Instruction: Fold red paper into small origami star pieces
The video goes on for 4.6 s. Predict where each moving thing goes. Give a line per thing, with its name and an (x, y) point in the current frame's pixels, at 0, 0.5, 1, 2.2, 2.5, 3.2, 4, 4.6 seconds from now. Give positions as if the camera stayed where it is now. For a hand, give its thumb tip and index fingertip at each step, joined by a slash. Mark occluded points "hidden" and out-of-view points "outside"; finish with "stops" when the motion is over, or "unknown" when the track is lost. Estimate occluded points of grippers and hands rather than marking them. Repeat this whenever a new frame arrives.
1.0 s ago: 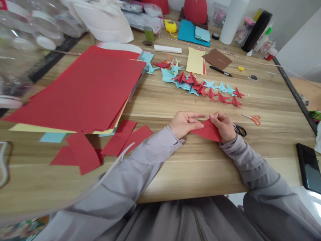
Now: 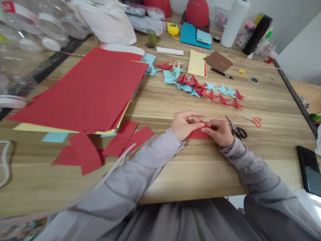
small folded red paper: (200, 133) (198, 128) (198, 126) (199, 133) (200, 131) (201, 134) (205, 129) (204, 131)
left hand: (207, 125)/(204, 116) (204, 118)/(198, 114) (200, 113)/(195, 112) (208, 123)/(205, 118) (207, 118)/(204, 117) (207, 123)/(204, 116) (206, 124)/(202, 113) (207, 126)/(205, 116)
right hand: (200, 130)/(204, 132) (203, 123)/(206, 129) (207, 120)/(205, 128) (204, 126)/(205, 130) (204, 126)/(206, 130) (203, 125)/(204, 128) (208, 122)/(208, 121) (205, 125)/(206, 126)

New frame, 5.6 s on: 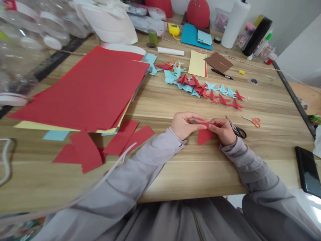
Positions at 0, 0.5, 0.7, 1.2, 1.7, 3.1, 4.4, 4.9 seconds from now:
left hand: (210, 128)/(205, 120) (208, 129)/(205, 122) (207, 130)/(205, 123) (204, 131)/(206, 124) (207, 128)/(203, 121) (206, 124)/(202, 119) (206, 119)/(201, 117) (207, 123)/(204, 117)

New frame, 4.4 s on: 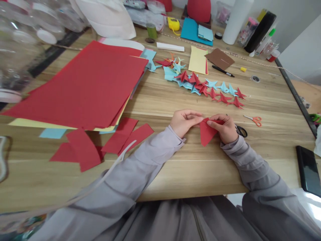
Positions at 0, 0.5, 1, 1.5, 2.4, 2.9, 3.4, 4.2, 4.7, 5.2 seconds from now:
small folded red paper: (207, 131) (207, 132) (206, 133) (205, 137) (205, 133) (204, 133) (204, 134) (203, 129) (210, 118) (211, 118)
left hand: (207, 118)/(202, 116) (207, 122)/(205, 115) (207, 123)/(205, 117) (207, 125)/(207, 119) (208, 120)/(205, 114) (209, 124)/(206, 116) (209, 126)/(206, 117) (207, 120)/(203, 113) (205, 115)/(200, 108) (207, 121)/(203, 119)
right hand: (206, 122)/(207, 121) (205, 123)/(207, 122) (204, 126)/(206, 126) (202, 130)/(205, 130) (204, 125)/(206, 127) (205, 127)/(207, 127) (204, 128)/(205, 128) (206, 122)/(206, 124) (203, 127)/(202, 123) (205, 124)/(204, 119)

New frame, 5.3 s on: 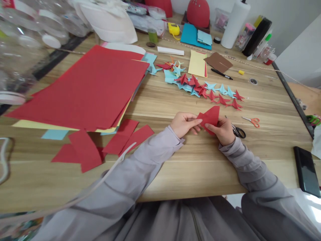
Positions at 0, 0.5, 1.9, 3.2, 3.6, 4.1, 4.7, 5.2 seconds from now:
small folded red paper: (210, 118) (210, 117) (209, 116) (208, 119) (205, 116) (203, 118) (204, 112) (203, 117)
left hand: (205, 122)/(202, 122) (206, 121)/(202, 126) (206, 122)/(203, 126) (207, 128)/(202, 132) (205, 128)/(202, 131) (204, 133)/(202, 132) (209, 125)/(204, 127) (210, 132)/(204, 131)
right hand: (203, 126)/(204, 120) (203, 127)/(204, 122) (203, 124)/(208, 119) (202, 129)/(206, 119) (204, 128)/(208, 113) (205, 127)/(207, 114) (207, 121)/(207, 117) (204, 127)/(204, 125)

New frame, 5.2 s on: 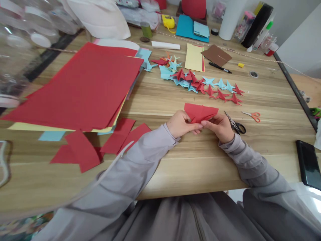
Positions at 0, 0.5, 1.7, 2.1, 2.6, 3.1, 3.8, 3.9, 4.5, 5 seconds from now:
left hand: (208, 128)/(202, 127) (210, 122)/(203, 125) (208, 130)/(204, 126) (207, 124)/(203, 124) (205, 124)/(203, 124) (207, 124)/(204, 125) (210, 129)/(205, 130) (209, 129)/(205, 129) (209, 124)/(203, 126) (207, 123)/(203, 124)
right hand: (202, 123)/(202, 121) (201, 121)/(205, 120) (206, 115)/(209, 121) (205, 116)/(208, 120) (205, 115)/(208, 121) (203, 117)/(206, 122) (205, 116)/(204, 119) (208, 113)/(206, 121) (201, 119)/(206, 127) (198, 120)/(207, 128)

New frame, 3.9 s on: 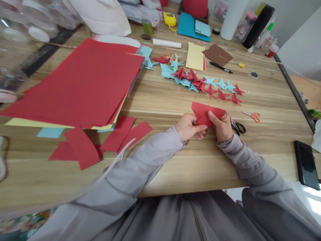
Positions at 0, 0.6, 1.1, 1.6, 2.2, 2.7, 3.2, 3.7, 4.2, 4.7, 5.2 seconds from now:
small folded red paper: (206, 113) (203, 109) (204, 108) (203, 110) (202, 112) (209, 112) (199, 104) (197, 107) (199, 110) (199, 110) (201, 108)
left hand: (210, 128)/(205, 128) (209, 123)/(204, 125) (207, 123)/(203, 123) (209, 123)/(206, 126) (214, 126)/(207, 128) (214, 127)/(206, 130) (201, 106)/(197, 113) (197, 102)/(195, 114) (187, 97)/(193, 117) (199, 107)/(197, 110) (203, 115)/(198, 111)
right hand: (209, 112)/(206, 120) (202, 118)/(206, 126) (199, 119)/(207, 127) (205, 114)/(208, 128) (207, 114)/(210, 131) (204, 116)/(206, 129) (201, 105)/(202, 121) (197, 106)/(196, 121) (193, 115)/(193, 119) (197, 113)/(197, 115) (201, 108)/(199, 113)

